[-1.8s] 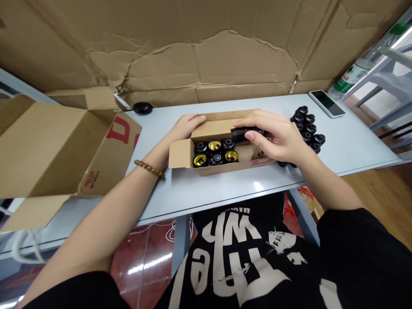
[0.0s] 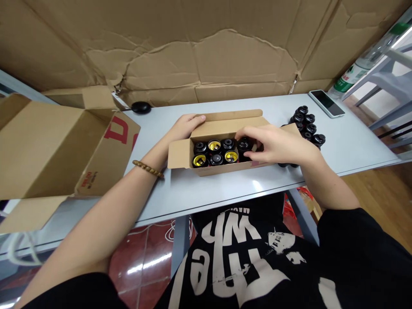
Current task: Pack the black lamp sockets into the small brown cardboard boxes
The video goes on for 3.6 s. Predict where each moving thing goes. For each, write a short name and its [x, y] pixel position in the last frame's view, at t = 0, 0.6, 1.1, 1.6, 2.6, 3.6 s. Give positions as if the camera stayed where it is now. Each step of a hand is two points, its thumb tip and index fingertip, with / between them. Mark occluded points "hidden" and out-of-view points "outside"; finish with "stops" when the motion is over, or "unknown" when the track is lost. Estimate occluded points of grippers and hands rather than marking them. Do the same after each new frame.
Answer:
black lamp socket: [245, 147] [245, 157] stops
black lamp socket: hidden hidden [302, 113] [300, 114] [286, 101] [250, 130]
right hand: [247, 153]/[239, 145] [245, 150]/[242, 155] [302, 111]/[295, 108] [292, 111]/[294, 112] [279, 115]/[276, 95] [244, 139]/[236, 128]

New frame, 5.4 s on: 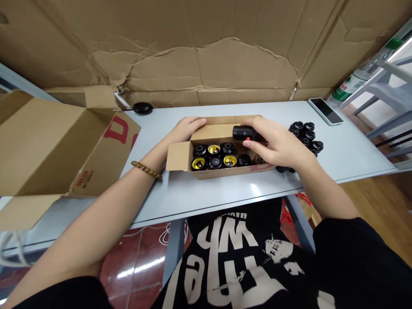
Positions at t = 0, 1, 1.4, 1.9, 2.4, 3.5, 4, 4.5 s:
black lamp socket: [248, 133] [248, 138] [248, 137] [247, 141] [248, 138] [245, 145] [242, 148] [241, 147]
right hand: [245, 142]/[236, 129] [246, 148]/[235, 133] [246, 145]/[237, 134] [244, 149]/[234, 136] [248, 147]/[242, 136] [244, 148]/[237, 142] [245, 148]/[238, 145] [249, 144]/[255, 152]

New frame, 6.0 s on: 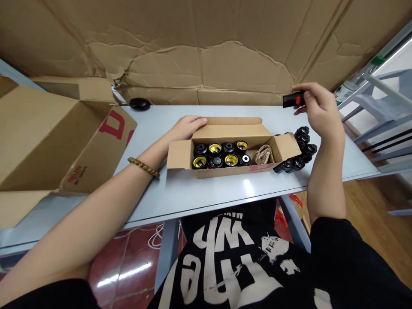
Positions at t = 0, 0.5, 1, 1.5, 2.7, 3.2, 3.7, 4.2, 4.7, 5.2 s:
black lamp socket: [295, 100] [274, 125] [265, 127] [266, 129] [262, 138] [268, 128] [267, 129] [270, 126] [269, 131] [265, 134]
right hand: [297, 94]/[289, 92] [268, 141]/[269, 119] [258, 138]/[249, 124] [260, 130]/[249, 127] [257, 137]/[246, 135] [259, 137]/[250, 126] [262, 134]/[250, 126] [261, 134]/[254, 122] [262, 140]/[252, 129] [259, 143]/[255, 118]

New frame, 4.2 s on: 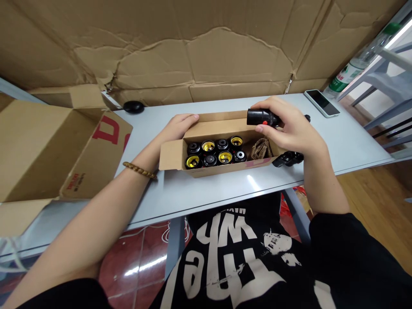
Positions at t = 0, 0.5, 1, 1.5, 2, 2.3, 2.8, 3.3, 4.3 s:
black lamp socket: [263, 118] [263, 123] [259, 126] [258, 133] [253, 136] [250, 137] [250, 142] stops
left hand: [200, 117]/[194, 127] [200, 117]/[193, 126] [201, 117]/[193, 126] [201, 117]/[193, 127] [201, 117]/[194, 127] [200, 117]/[194, 126] [201, 117]/[193, 127] [197, 116]/[189, 122] [200, 145]/[196, 142]
right hand: [254, 127]/[247, 114] [255, 134]/[245, 122] [252, 137]/[247, 110] [257, 139]/[242, 128] [251, 140]/[246, 134] [248, 143]/[245, 137] [250, 142]/[243, 143] [276, 116]/[273, 115] [259, 133]/[267, 80]

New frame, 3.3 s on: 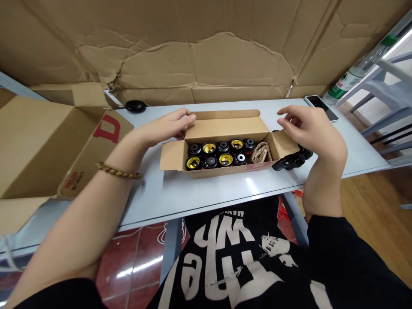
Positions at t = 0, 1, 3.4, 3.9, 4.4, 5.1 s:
small brown cardboard box: [227, 147] [229, 147] [209, 107] [208, 102] [213, 90] [213, 90]
small brown cardboard box: [57, 152] [57, 152] [57, 152] [80, 144] [144, 145] [189, 134]
left hand: [199, 117]/[191, 123] [201, 147]/[197, 143] unknown
right hand: [277, 121]/[274, 119] [260, 136]/[270, 85] [226, 105]/[208, 105] [220, 100]/[205, 97] [269, 146]/[264, 135] [266, 154]/[272, 133]

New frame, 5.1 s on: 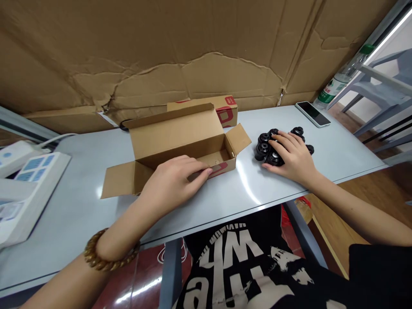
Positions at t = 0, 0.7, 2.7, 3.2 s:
small brown cardboard box: [182, 153] [193, 146] hidden [225, 146]
black lamp socket: [297, 133] [298, 134] [204, 143] [209, 150]
left hand: [210, 169]/[208, 175] [220, 164]/[216, 169] unknown
right hand: [262, 163]/[266, 142] [304, 133]/[294, 126] [204, 149]/[191, 143] [209, 153]/[193, 150]

